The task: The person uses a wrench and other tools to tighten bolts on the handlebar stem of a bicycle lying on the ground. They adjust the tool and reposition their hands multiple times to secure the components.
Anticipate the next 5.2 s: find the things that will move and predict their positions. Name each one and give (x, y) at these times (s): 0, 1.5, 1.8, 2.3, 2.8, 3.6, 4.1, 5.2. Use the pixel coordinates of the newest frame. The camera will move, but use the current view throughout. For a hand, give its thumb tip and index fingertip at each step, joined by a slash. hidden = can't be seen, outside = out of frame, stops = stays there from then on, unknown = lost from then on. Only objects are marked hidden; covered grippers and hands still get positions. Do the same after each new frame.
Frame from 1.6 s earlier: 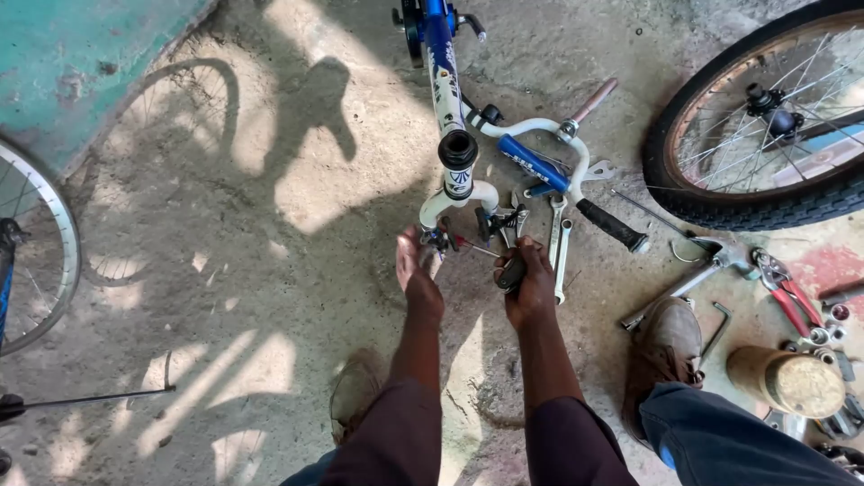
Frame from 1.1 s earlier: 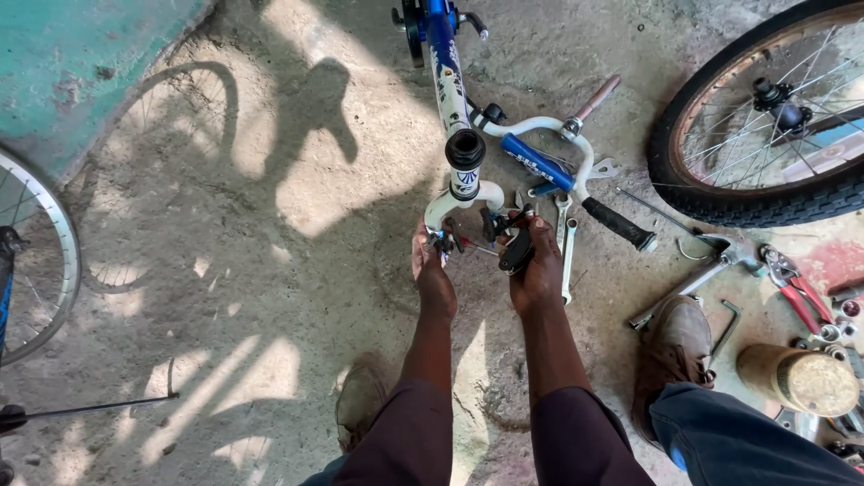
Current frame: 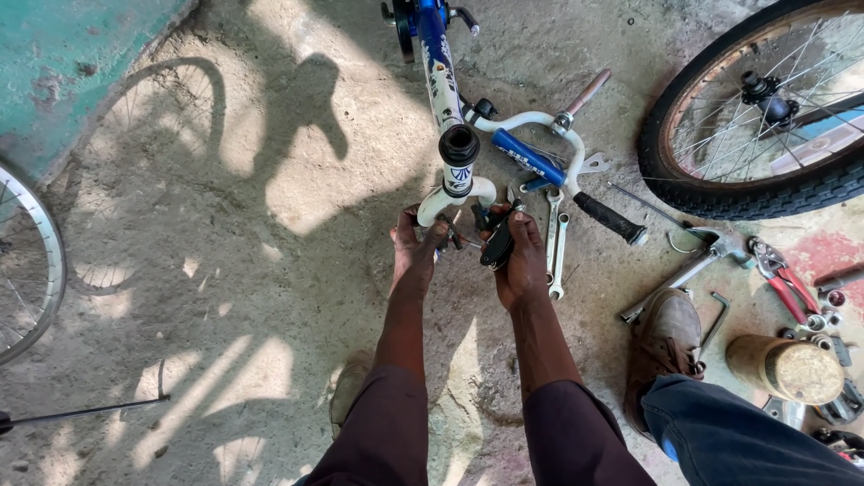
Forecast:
black folding hex key multi-tool: (498, 244) (514, 267) (499, 283) (488, 279) (487, 282) (498, 283) (502, 280) (537, 240)
left hand: (453, 224)/(436, 215) (467, 257)/(474, 257) (475, 229)/(477, 227) (435, 245)/(442, 239) (425, 245)/(435, 240) (441, 245)/(455, 251) (469, 232)/(496, 243) (481, 216)/(491, 222)
right hand: (519, 213)/(509, 209) (533, 236)/(524, 235) (506, 244)/(495, 243) (501, 246)/(481, 246) (498, 249)/(477, 247) (509, 250)/(490, 247) (514, 247)/(494, 244) (536, 215)/(526, 209)

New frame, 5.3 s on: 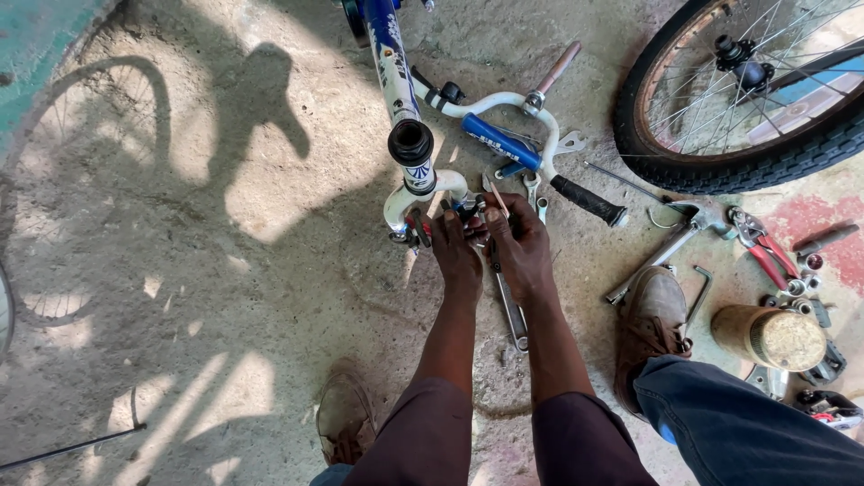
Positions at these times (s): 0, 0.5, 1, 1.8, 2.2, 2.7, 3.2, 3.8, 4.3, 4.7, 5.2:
black folding hex key multi-tool: (499, 229) (507, 232) (528, 206) (493, 215) (485, 218) (490, 219) stops
white and blue bicycle frame with fork: (401, 99) (404, 92) (402, 88) (389, 114) (389, 116) (388, 114) (389, 106) (388, 105) (393, 104) (386, 105) (385, 107)
left hand: (445, 209)/(458, 216) (384, 241)/(380, 233) (404, 254)/(399, 208) (389, 253)/(387, 207) (415, 246)/(394, 217) (412, 253)/(389, 222) (388, 238)/(375, 212) (370, 253)/(369, 211) (369, 262)/(378, 183) (404, 249)/(393, 201) (392, 246)/(383, 212)
right hand: (494, 207)/(486, 198) (516, 190)/(501, 190) (493, 192)/(474, 178) (470, 189)/(449, 182) (460, 205)/(449, 189) (464, 200)/(450, 189) (470, 190)/(457, 181) stops

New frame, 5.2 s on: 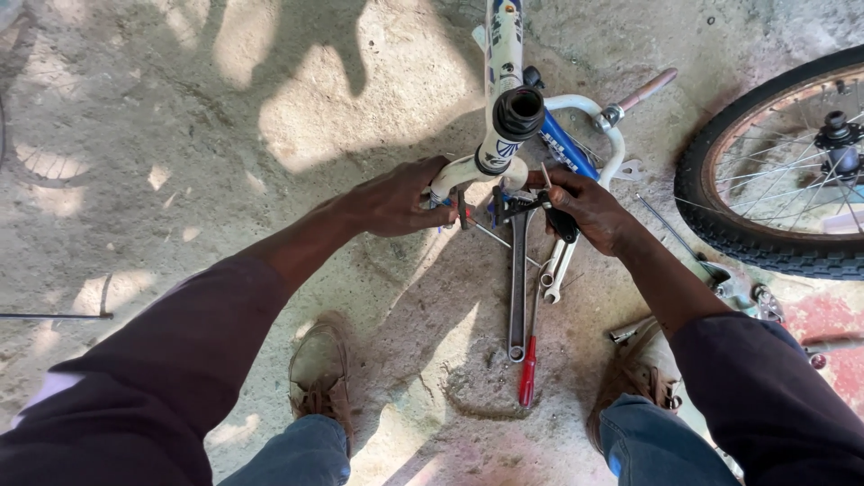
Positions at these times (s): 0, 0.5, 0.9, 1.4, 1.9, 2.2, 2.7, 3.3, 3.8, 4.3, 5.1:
black folding hex key multi-tool: (563, 223) (564, 223) (560, 220) (559, 218) (571, 219) (579, 219) (577, 194) (498, 203) (505, 217) (516, 217) (542, 213)
white and blue bicycle frame with fork: (505, 69) (505, 66) (510, 66) (507, 66) (507, 66) (509, 61) (495, 55) (342, 79) (358, 78) (401, 74) (514, 65)
left hand: (457, 219)/(454, 180) (419, 235)/(440, 164) (466, 226)/(467, 179) (452, 213)/(452, 179) (420, 212)/(416, 191) (439, 210)/(437, 182) (530, 152)/(509, 138) (361, 136)/(381, 139) (390, 134)/(400, 139) (431, 137)/(432, 147) (538, 158)/(532, 140)
right hand: (551, 185)/(533, 177) (553, 184)/(535, 181) (554, 183)/(533, 173) (553, 178)/(533, 172) (556, 178)/(537, 173) (562, 183)/(545, 169) (546, 194)/(535, 165) (457, 209)/(462, 154) (476, 207)/(474, 157) (499, 211)/(498, 156) (525, 220)/(533, 189)

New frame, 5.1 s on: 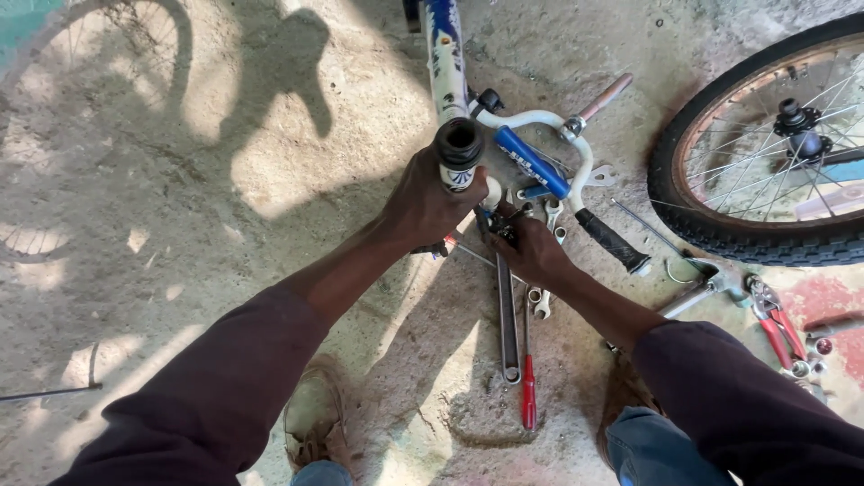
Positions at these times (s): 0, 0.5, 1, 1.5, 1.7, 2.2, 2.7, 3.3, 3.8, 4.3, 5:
black folding hex key multi-tool: (505, 229) (506, 232) (476, 309) (423, 314) (434, 319) (427, 307) (387, 278) (383, 262) (370, 262) (371, 263) (358, 283)
white and blue bicycle frame with fork: (451, 97) (465, 95) (481, 107) (458, 101) (455, 103) (458, 100) (458, 100) (470, 101) (460, 105) (459, 107) (448, 104)
left hand: (482, 181)/(474, 165) (380, 199)/(389, 189) (451, 207)/(457, 218) (440, 208)/(443, 235) (443, 208)/(446, 232) (395, 207)/(401, 207) (389, 257)/(396, 272) (380, 238)/(397, 247) (388, 253)/(391, 260) (394, 249)/(396, 262) (352, 238)/(375, 261)
right hand: (489, 238)/(493, 207) (493, 238)/(499, 211) (458, 295)/(462, 294) (440, 277)/(412, 275) (446, 279)/(430, 286) (452, 270)/(433, 278) (415, 270)/(428, 268) (404, 239)/(457, 194) (408, 239)/(445, 196) (408, 241)/(444, 199) (386, 247)/(441, 196)

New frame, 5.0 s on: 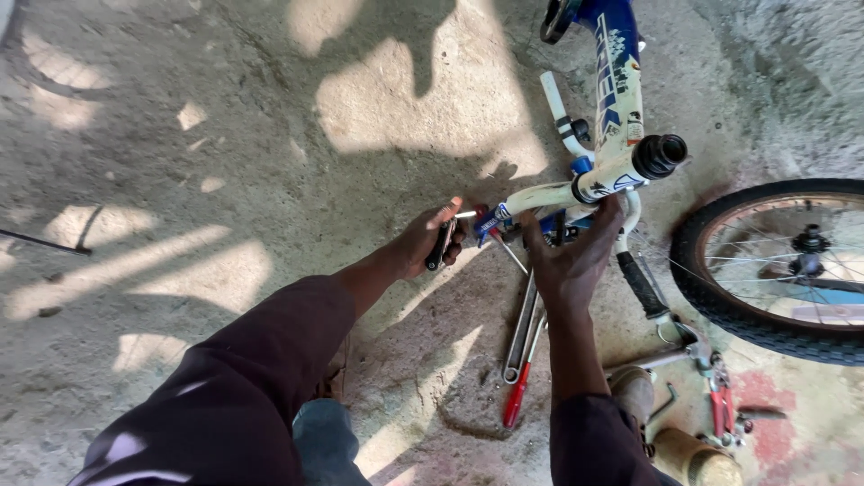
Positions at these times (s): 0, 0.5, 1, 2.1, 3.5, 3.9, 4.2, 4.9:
black folding hex key multi-tool: (441, 243) (437, 229) (432, 238) (417, 236) (430, 257) (461, 227) (459, 227) (470, 223)
white and blue bicycle frame with fork: (620, 116) (602, 119) (602, 119) (602, 119) (597, 111) (600, 113) stops
left hand: (456, 199)/(464, 230) (442, 178)/(482, 200) (442, 202)/(450, 224) (434, 222)/(433, 226) (446, 220)/(459, 234) (475, 225)/(476, 242) (478, 224)/(474, 232) (485, 226)/(482, 219)
right hand: (522, 217)/(607, 189) (446, 240)/(459, 213) (441, 252)/(475, 212) (456, 237)/(455, 229) (484, 204)/(584, 174) (509, 205)/(579, 179) (514, 208)/(584, 178) (514, 211)/(583, 180)

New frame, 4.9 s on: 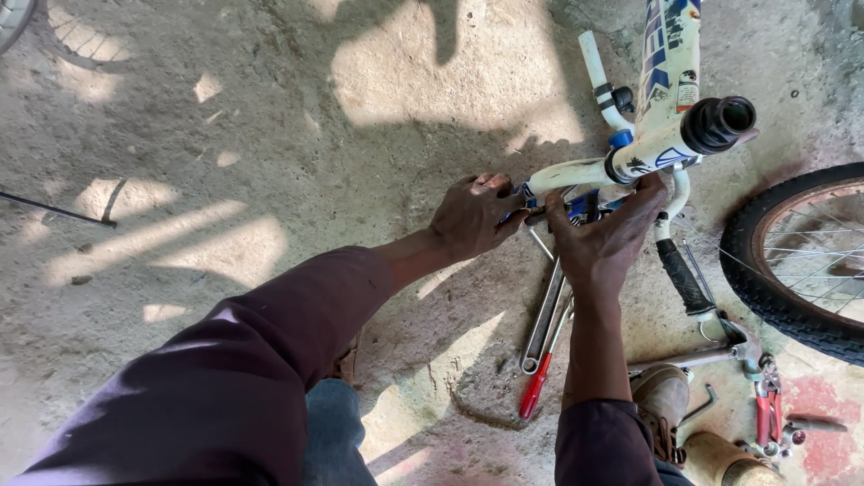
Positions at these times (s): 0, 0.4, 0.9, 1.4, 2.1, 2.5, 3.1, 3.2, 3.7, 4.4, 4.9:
black folding hex key multi-tool: (505, 209) (505, 213) (511, 210) (512, 208) (494, 185) (465, 173) (507, 277) stops
left hand: (522, 212)/(519, 204) (522, 228)/(517, 201) (535, 212)/(517, 199) (529, 191)/(522, 221) (513, 165)/(508, 201) (482, 160)/(477, 188) (529, 215)/(529, 221) (535, 217)/(536, 219) (531, 211)/(538, 215) (531, 209)/(530, 222) (529, 217)/(530, 219)
right hand: (556, 197)/(643, 164) (558, 193)/(640, 162) (552, 184)/(663, 169) (560, 187)/(666, 156) (557, 187)/(655, 161) (539, 195)/(662, 158) (579, 237)/(566, 232) (580, 231)/(563, 229) (568, 228)/(557, 229) (574, 224)/(559, 228) (560, 236)/(561, 224)

